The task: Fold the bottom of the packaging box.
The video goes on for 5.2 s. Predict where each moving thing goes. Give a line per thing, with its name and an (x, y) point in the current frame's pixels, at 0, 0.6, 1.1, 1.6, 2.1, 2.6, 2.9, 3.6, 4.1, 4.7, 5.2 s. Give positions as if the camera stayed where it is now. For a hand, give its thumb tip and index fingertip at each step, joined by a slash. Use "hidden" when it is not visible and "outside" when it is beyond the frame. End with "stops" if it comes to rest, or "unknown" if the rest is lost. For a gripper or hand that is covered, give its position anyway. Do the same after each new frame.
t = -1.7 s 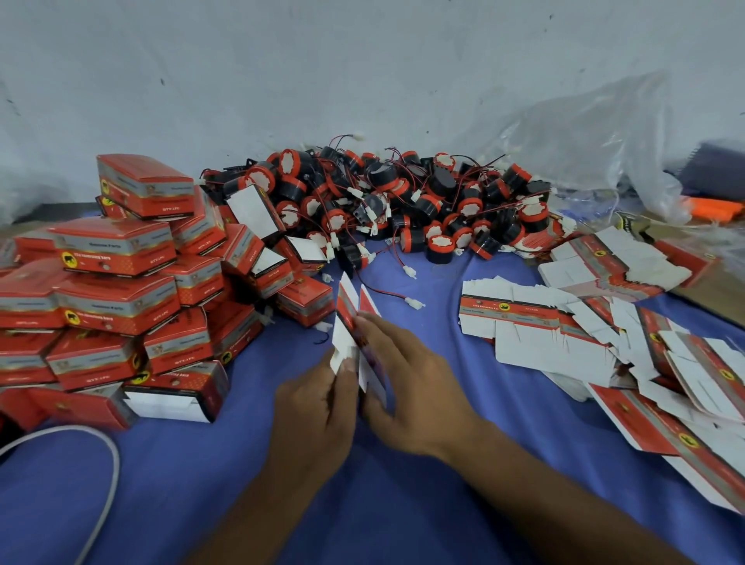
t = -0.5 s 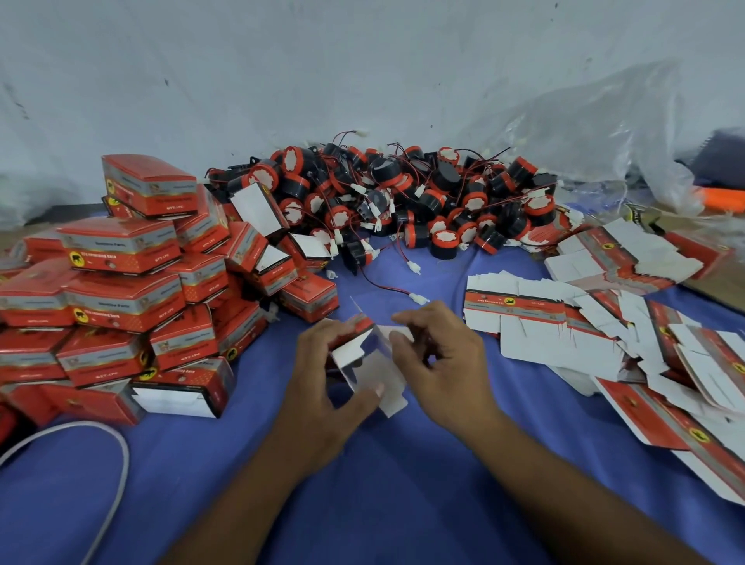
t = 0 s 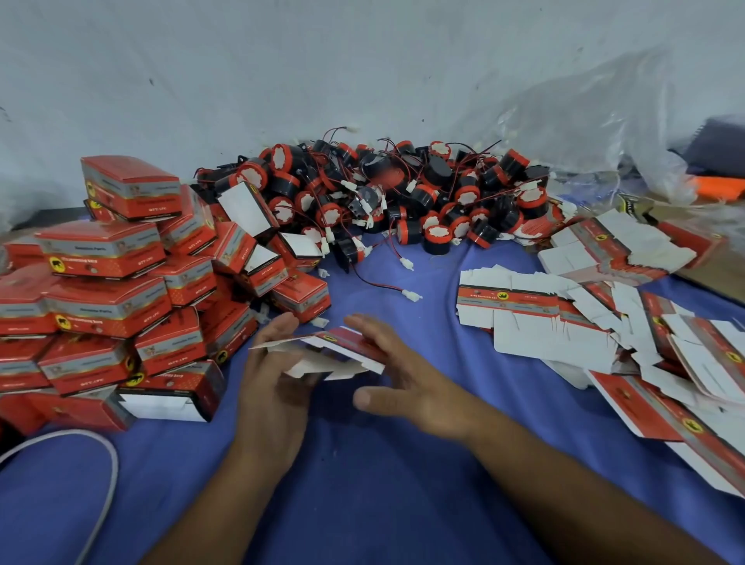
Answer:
red packaging box: (329, 352) (373, 364) (343, 358) (371, 358) (356, 356) (358, 354) (379, 355) (370, 390) (367, 363) (349, 360) (354, 360)
left hand: (306, 354)/(301, 315) (339, 352)/(345, 352) (331, 353)/(341, 337) (369, 363)/(360, 328) (338, 353)/(344, 331) (351, 354)/(344, 335) (385, 381)/(364, 319) (377, 397)/(374, 339) (389, 405)/(366, 320) (372, 374)/(343, 308) (377, 384)/(348, 311)
right hand: (347, 394)/(344, 319) (367, 332)/(374, 342) (368, 329)/(357, 332) (377, 330)/(367, 317) (366, 347)/(360, 311) (376, 351)/(367, 308) (390, 341)/(376, 304) (363, 366)/(349, 318) (357, 358)/(356, 310) (364, 332)/(351, 303) (361, 348)/(358, 298)

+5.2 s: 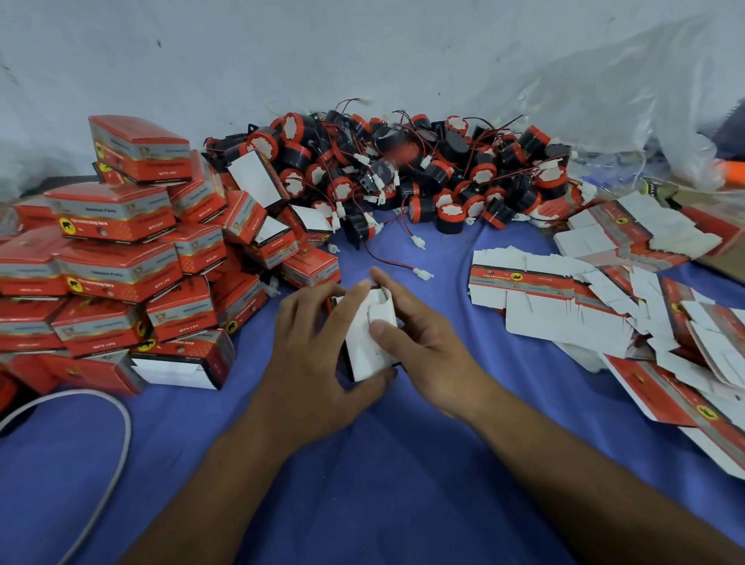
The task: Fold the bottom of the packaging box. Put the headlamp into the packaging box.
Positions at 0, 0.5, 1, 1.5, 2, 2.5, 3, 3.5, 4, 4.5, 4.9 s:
red packaging box: (365, 333) (365, 339) (364, 338) (364, 340) (363, 331) (375, 309) (366, 334) (352, 318) (371, 334) (363, 339) (370, 339)
red and black headlamp: (359, 228) (359, 228) (359, 228) (359, 228) (359, 228) (359, 228) (359, 228) (359, 228) (373, 269) (355, 333) (358, 332)
left hand: (388, 358)/(361, 284) (386, 363)/(359, 291) (384, 363)/(357, 289) (386, 366)/(363, 294) (357, 362)/(343, 309) (374, 346)/(363, 292) (356, 355)/(335, 329) (341, 346)/(314, 296) (357, 356)/(338, 296) (360, 359)/(352, 315) (358, 343)/(350, 337)
right hand: (373, 322)/(371, 272) (369, 334)/(369, 271) (372, 328)/(366, 272) (372, 330)/(367, 284) (390, 358)/(375, 303) (383, 347)/(394, 345) (409, 294)/(431, 338) (365, 263)/(368, 262) (423, 275)/(402, 264) (378, 328)/(387, 339) (440, 311)/(431, 290)

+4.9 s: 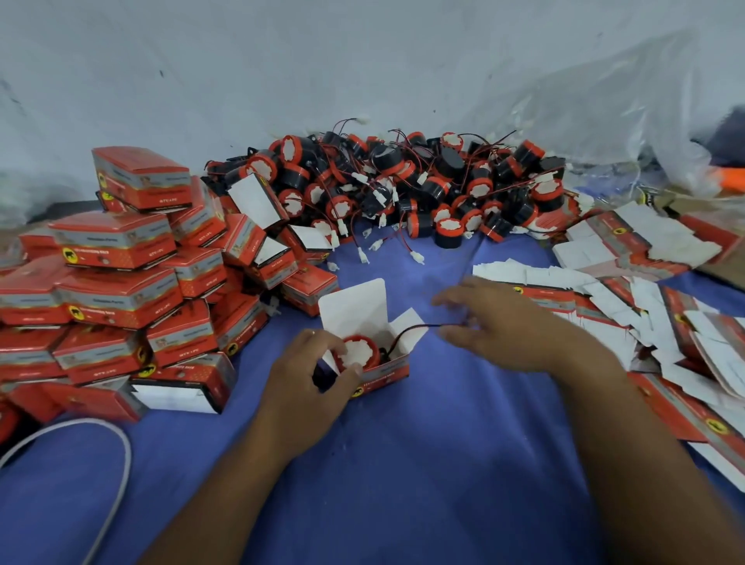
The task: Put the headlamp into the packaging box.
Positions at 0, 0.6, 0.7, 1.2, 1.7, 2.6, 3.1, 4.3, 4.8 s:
left hand: (358, 363)/(350, 357) (365, 365)/(354, 324) (370, 367)/(357, 322) (366, 368)/(359, 328) (367, 369)/(356, 327) (365, 363)/(351, 315) (346, 353)/(348, 322) (340, 347)/(354, 337) (348, 358)/(358, 340)
right hand: (440, 328)/(430, 307) (428, 368)/(413, 346) (420, 326)/(419, 327) (394, 321)/(395, 327) (393, 337)/(385, 341) (395, 320)/(395, 326) (380, 342)/(377, 319) (382, 330)/(370, 340) (380, 330)/(383, 359)

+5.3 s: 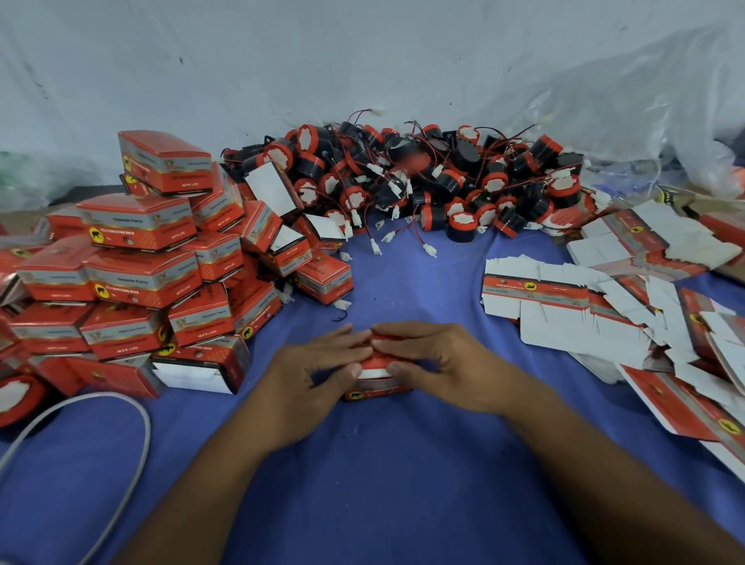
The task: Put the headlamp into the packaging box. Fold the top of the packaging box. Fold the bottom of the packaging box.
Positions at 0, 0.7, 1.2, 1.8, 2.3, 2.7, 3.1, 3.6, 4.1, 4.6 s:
red packaging box: (375, 370) (374, 360) (372, 362) (88, 147) (113, 168) stops
red packaging box: (554, 304) (554, 304) (554, 304) (554, 304) (554, 304) (576, 306) (341, 330) (345, 366) (343, 343) (346, 339)
left hand: (357, 364)/(371, 341) (352, 376)/(354, 345) (359, 368)/(365, 340) (308, 344)/(310, 358) (320, 343)/(327, 352) (324, 348)/(335, 357) (339, 334)/(314, 276) unknown
right hand: (390, 358)/(375, 334) (394, 368)/(381, 337) (383, 378)/(375, 337) (100, 176)/(123, 126) (393, 259)/(413, 222) (504, 300)/(501, 296) (383, 305)/(341, 329) (324, 398)/(348, 292) (361, 355)/(351, 305) (360, 343)/(343, 306)

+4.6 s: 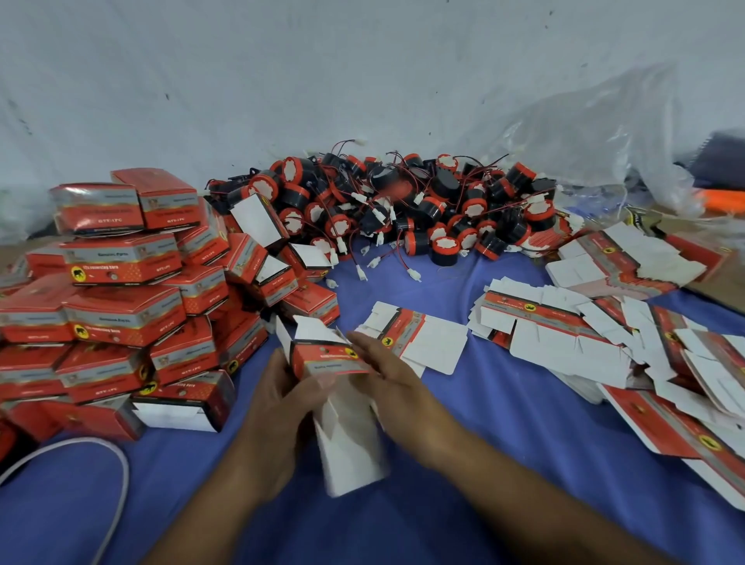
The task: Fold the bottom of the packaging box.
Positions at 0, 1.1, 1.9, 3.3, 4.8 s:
red packaging box: (332, 373) (362, 391) (368, 404) (356, 398) (360, 398)
left hand: (336, 387)/(334, 347) (325, 376)/(344, 356) (352, 387)/(377, 372) (390, 420)/(349, 327) (388, 417)/(350, 339)
right hand: (347, 374)/(329, 338) (371, 350)/(362, 361) (375, 343)/(356, 333) (345, 384)/(339, 367) (349, 378)/(342, 329)

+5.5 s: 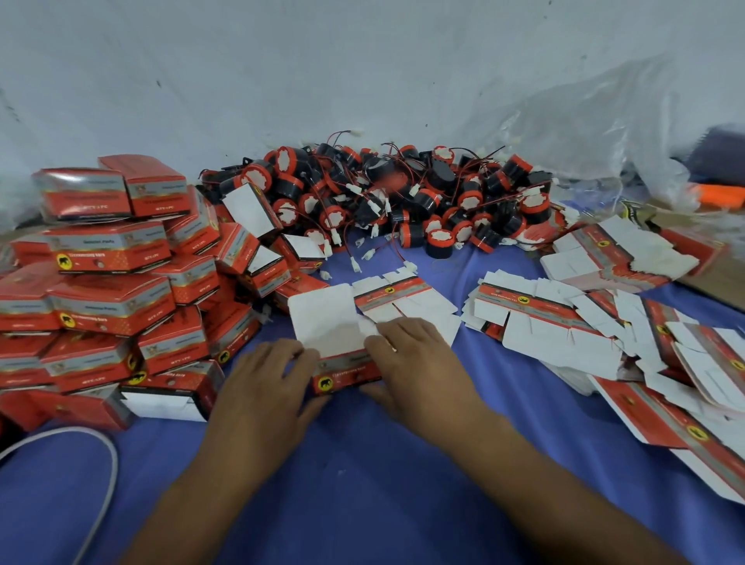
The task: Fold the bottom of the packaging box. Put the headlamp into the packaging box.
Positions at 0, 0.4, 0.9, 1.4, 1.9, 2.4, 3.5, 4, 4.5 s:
red packaging box: (340, 355) (338, 356) (356, 350) (341, 349) (342, 378) (343, 372) (337, 375) (338, 362) (350, 370)
red and black headlamp: (439, 243) (439, 243) (438, 232) (438, 202) (360, 359) (340, 379) (348, 372) (354, 368) (360, 364)
left hand: (318, 407)/(309, 365) (315, 382)/(322, 367) (349, 401)/(333, 359) (339, 388)/(316, 344) (341, 400)/(317, 349) (318, 359)/(310, 335) (331, 368)/(279, 320) (336, 380)/(335, 363) (330, 377)/(340, 370)
right hand: (364, 381)/(377, 348) (367, 325)/(378, 354) (426, 245)/(434, 232) (431, 209)/(439, 179) (372, 373)/(352, 347) (350, 364)/(347, 360) (325, 358)/(342, 349) (347, 361)/(333, 368) (382, 333)/(378, 340)

